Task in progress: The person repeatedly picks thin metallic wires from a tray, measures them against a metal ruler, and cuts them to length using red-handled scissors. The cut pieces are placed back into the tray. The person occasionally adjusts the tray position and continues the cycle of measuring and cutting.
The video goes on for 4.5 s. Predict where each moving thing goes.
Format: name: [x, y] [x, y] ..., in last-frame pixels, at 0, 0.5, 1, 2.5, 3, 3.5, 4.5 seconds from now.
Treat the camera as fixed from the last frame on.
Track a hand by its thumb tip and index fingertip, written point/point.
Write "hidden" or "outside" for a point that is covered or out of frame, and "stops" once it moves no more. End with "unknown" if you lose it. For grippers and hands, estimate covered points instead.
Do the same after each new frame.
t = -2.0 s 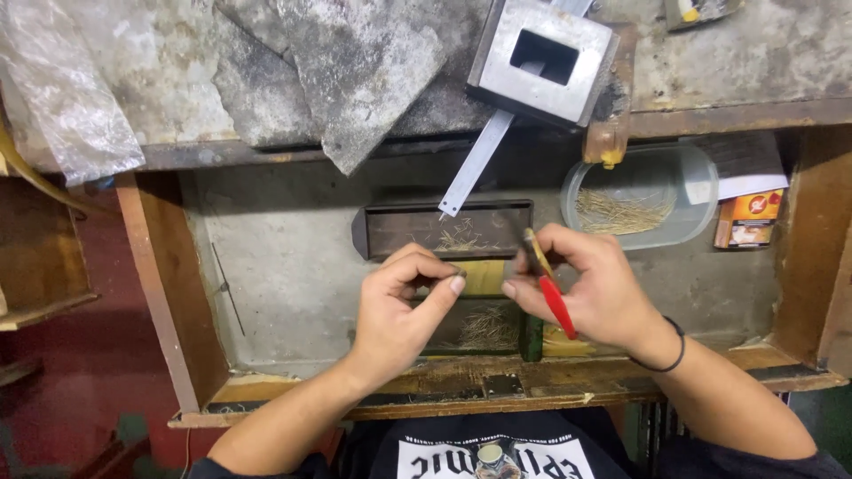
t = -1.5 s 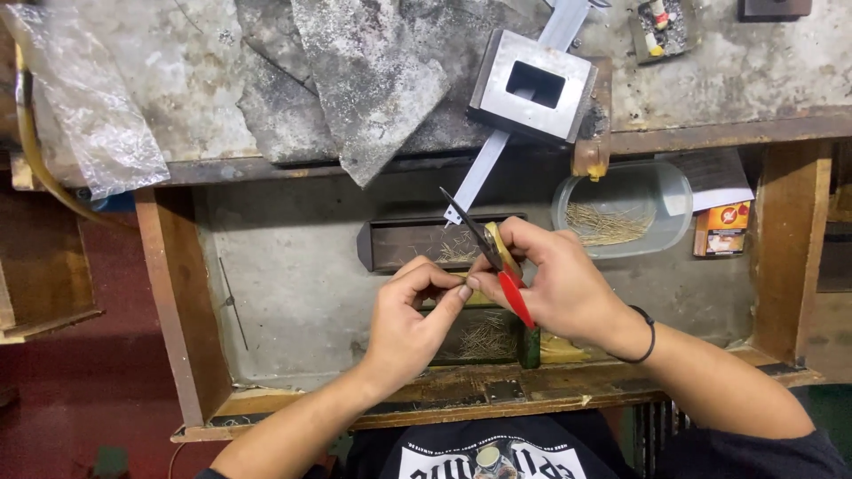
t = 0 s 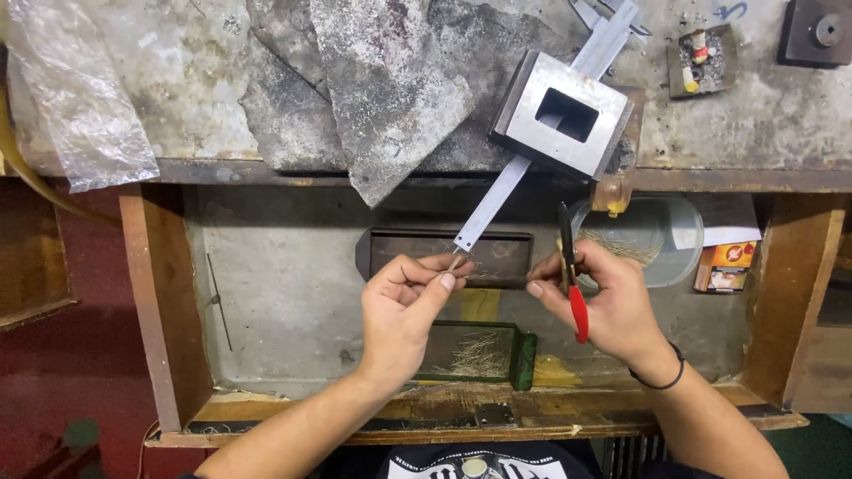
red and yellow handled scissors: [570, 270] [564, 267] [563, 268] [521, 297] [518, 292] [519, 299] [519, 316]
small bunch of thin wires: [454, 265] [457, 259] [457, 259] [456, 258] [455, 258] [458, 267] [444, 305]
left hand: [452, 276]/[444, 284] [455, 272]/[445, 278] [453, 269]/[446, 275] [454, 269]/[447, 271] [453, 269]/[446, 271] [457, 279]/[446, 285] [444, 314]/[438, 314]
right hand: [534, 288]/[548, 274] [537, 284]/[549, 270] [541, 287]/[551, 273] [516, 337]/[530, 323] [512, 328]/[526, 316] [512, 333]/[535, 326] [513, 338]/[545, 349]

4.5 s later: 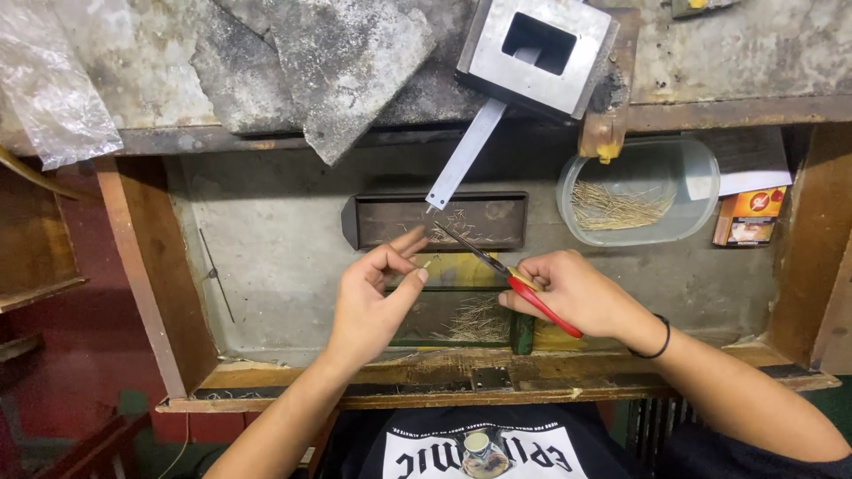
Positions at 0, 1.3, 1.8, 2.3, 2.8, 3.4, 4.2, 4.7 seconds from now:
red and yellow handled scissors: [509, 275] outside outside outside outside [721, 169] [792, 165] [708, 195]
left hand: [425, 275]/[419, 276] [588, 199]/[590, 208] [590, 203]/[594, 210] [582, 201]/[596, 210] [628, 203]/[622, 206] [689, 188]/[692, 181] [692, 196]/[698, 185] [682, 187]/[687, 178]
right hand: [503, 299]/[536, 308] [796, 265]/[783, 260] [808, 256]/[789, 248] [810, 249]/[790, 244] [805, 238]/[788, 237] [680, 221]/[737, 216] [711, 206]/[750, 201] [753, 221]/[769, 219]

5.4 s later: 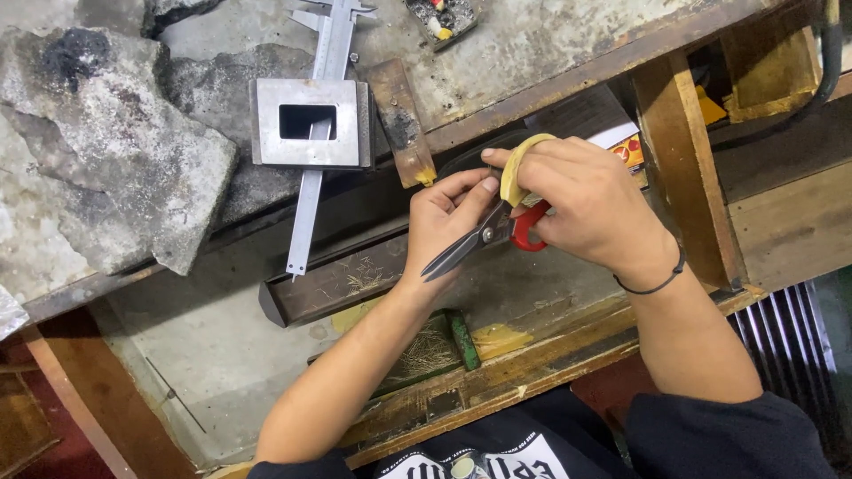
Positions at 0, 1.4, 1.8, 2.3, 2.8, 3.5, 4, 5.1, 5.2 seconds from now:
red and yellow handled scissors: [499, 224] [503, 228] [502, 229] [541, 188] [548, 161] [430, 291] [356, 307] [385, 278] [383, 280]
small bunch of thin wires: [494, 177] [499, 177] [500, 178] [508, 188] [514, 199] [403, 318] [336, 322] [349, 311] [352, 310]
left hand: [494, 181]/[501, 179] [500, 184]/[504, 179] [504, 183]/[508, 180] [504, 190]/[511, 186] [510, 203]/[507, 189] [409, 323]/[406, 312] [344, 330]/[342, 322] [350, 318]/[349, 317] [354, 318]/[352, 313]
right hand: [549, 189]/[533, 197] [545, 178]/[529, 198] [544, 180]/[523, 196] [514, 204]/[528, 176] [517, 185]/[530, 169] [420, 311]/[435, 293] [334, 318]/[341, 309] [353, 302]/[363, 287] [351, 304]/[363, 289]

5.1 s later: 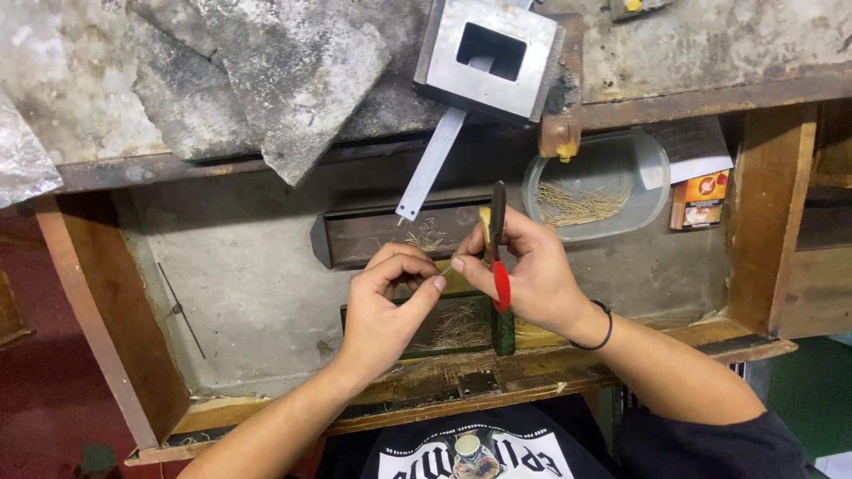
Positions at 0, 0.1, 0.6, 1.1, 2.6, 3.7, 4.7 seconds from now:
red and yellow handled scissors: [497, 246] [495, 248] [499, 245] [498, 244] [472, 272] [486, 273] [485, 269]
small bunch of thin wires: [445, 270] [448, 270] [446, 270] [445, 270] [415, 267] stops
left hand: [441, 277]/[439, 276] [446, 278]/[443, 273] [442, 276]/[440, 277] [445, 275]/[441, 274] [411, 276]/[405, 282] stops
right hand: [453, 263]/[470, 250] [452, 264]/[469, 251] [454, 262]/[471, 251] [451, 263]/[467, 251] [474, 302]/[497, 294] [487, 305]/[505, 287] [486, 305]/[500, 288]

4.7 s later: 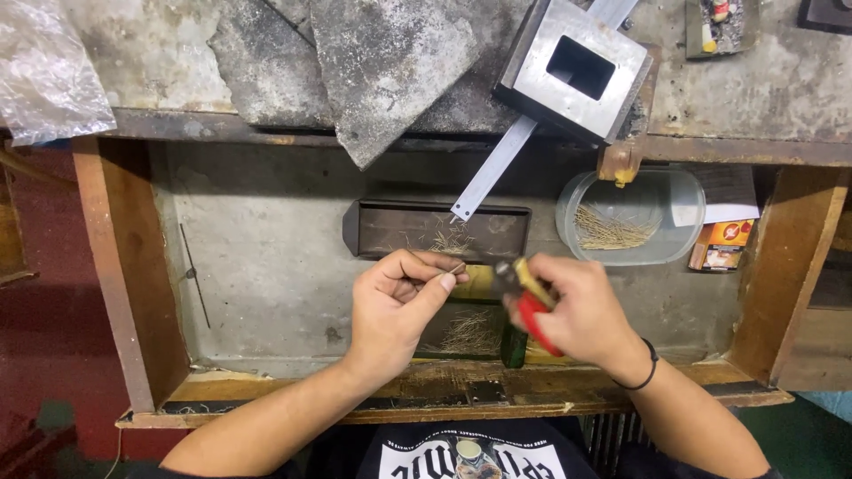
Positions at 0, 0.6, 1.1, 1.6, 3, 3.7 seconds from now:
red and yellow handled scissors: [514, 281] [502, 283] [565, 258] [563, 255] [536, 271] [540, 272]
small bunch of thin wires: [455, 270] [455, 269] [448, 229] stops
left hand: [449, 277]/[444, 281] [449, 277]/[444, 279] [444, 240]/[440, 245] stops
right hand: [510, 316]/[527, 301] [506, 309]/[524, 299] [550, 271]/[577, 277] [549, 266]/[574, 270] [535, 303]/[553, 296] [537, 309]/[571, 298]

